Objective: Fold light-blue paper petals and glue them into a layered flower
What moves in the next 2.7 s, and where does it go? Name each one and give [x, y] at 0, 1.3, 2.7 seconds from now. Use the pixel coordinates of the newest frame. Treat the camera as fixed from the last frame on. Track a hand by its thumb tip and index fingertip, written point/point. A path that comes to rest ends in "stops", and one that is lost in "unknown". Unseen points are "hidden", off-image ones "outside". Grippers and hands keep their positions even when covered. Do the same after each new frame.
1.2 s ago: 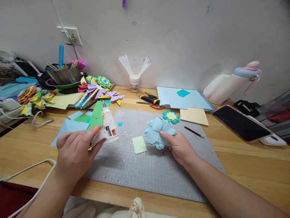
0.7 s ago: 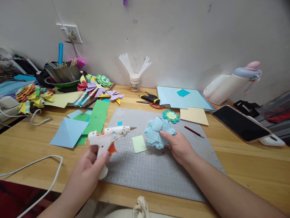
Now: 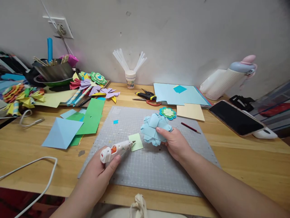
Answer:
left hand: [119, 155]/[115, 163] [120, 148]/[119, 154] [121, 157]/[115, 167]

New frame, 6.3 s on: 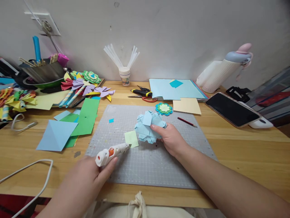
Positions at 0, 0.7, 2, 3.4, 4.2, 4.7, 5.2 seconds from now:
white hot glue gun: [112, 153] hidden [106, 115] stops
light-blue folded paper flower: [150, 127] [150, 127] [158, 123] [155, 133] [152, 132] [150, 135] [151, 132]
small pale-green paper square: [131, 139] [131, 139] [130, 141] [152, 124] [153, 125] [149, 130] [150, 127]
right hand: [150, 125]/[148, 124] [150, 125]/[148, 124] [158, 119]/[155, 120] [155, 130]/[155, 132] [154, 127]/[152, 130] [151, 130]/[148, 134] [152, 129]/[150, 133]

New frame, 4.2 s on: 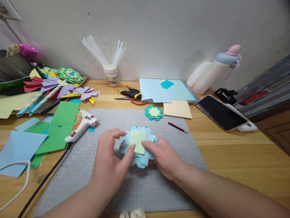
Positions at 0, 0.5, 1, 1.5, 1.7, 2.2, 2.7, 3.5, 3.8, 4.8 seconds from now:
light-blue folded paper flower: [138, 147] [135, 151] [137, 147] [135, 141] [131, 160] [131, 160] [132, 159] [133, 158] [131, 164] [132, 170]
small pale-green paper square: [137, 142] [133, 148] [133, 145] hidden hidden hidden hidden hidden hidden hidden
left hand: [132, 145]/[129, 137] [138, 145]/[135, 146] [135, 142]/[136, 141] [115, 126]/[119, 127] [108, 126]/[111, 126] [123, 178]/[134, 168] [121, 176]/[133, 167] [124, 159]/[128, 139] [117, 175]/[121, 157] [122, 165]/[124, 153]
right hand: [140, 141]/[138, 144] [136, 146]/[133, 149] [138, 144]/[136, 147] [141, 145]/[135, 145] [142, 172]/[131, 158] [145, 179]/[132, 163] [148, 172]/[134, 164] [144, 177]/[142, 138] [149, 150]/[146, 129] [141, 151]/[136, 145]

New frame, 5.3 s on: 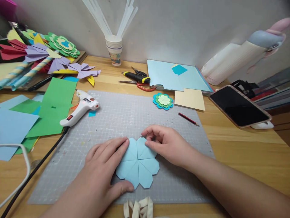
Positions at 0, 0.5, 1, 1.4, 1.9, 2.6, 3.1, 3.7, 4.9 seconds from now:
left hand: [130, 180]/[131, 143] [132, 187]/[138, 168] [130, 187]/[137, 167] [130, 187]/[135, 166] [132, 187]/[138, 165] [132, 187]/[137, 163] [131, 185]/[137, 163] [131, 178]/[137, 162] [131, 178]/[138, 164]
right hand: [146, 143]/[142, 138] [146, 143]/[141, 140] [145, 144]/[141, 141] [149, 146]/[143, 141] [148, 146]/[143, 144] [158, 179]/[148, 178] [156, 190]/[150, 185] [153, 183]/[158, 186] [151, 178]/[136, 162]

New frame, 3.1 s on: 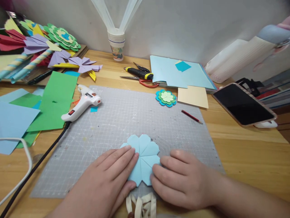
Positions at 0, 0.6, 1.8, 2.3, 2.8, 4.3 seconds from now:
light-blue folded paper flower: [140, 158] [140, 158] [141, 159] [139, 160] [140, 160] [142, 164]
left hand: [134, 180]/[140, 159] [134, 174]/[140, 158] [134, 174]/[141, 160] [132, 173]/[141, 159] [130, 174]/[140, 159] [132, 172]/[140, 168]
right hand: [160, 186]/[153, 180] [156, 179]/[161, 181] [155, 174]/[139, 157] [149, 170]/[134, 155] [158, 167]/[141, 161] [165, 187]/[148, 184]

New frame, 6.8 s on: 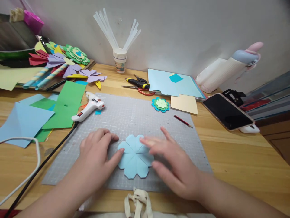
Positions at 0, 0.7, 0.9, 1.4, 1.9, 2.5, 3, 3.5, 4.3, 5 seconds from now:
light-blue folded paper flower: [136, 156] [138, 156] [141, 149] [140, 140] [140, 166] [145, 144] [141, 144] [140, 143] [143, 146] [145, 144]
small pale-green paper square: hidden hidden hidden hidden [147, 154] [149, 144] [143, 146] [143, 146] [147, 149] [149, 148]
left hand: [122, 148]/[117, 141] [130, 147]/[129, 133] [142, 146]/[142, 140] [144, 141]/[143, 140] [132, 155]/[141, 150] [126, 130]/[129, 121] [145, 147]/[142, 143] [144, 148]/[142, 139] [143, 142]/[138, 144] [147, 144]/[142, 145]
right hand: [153, 161]/[146, 154] [153, 145]/[155, 134] [158, 135]/[160, 126] [148, 136]/[149, 138] [164, 124]/[155, 139] [151, 141]/[148, 145] [144, 144]/[145, 148] [142, 148]/[142, 146] [144, 148]/[141, 146] [146, 144]/[142, 142]

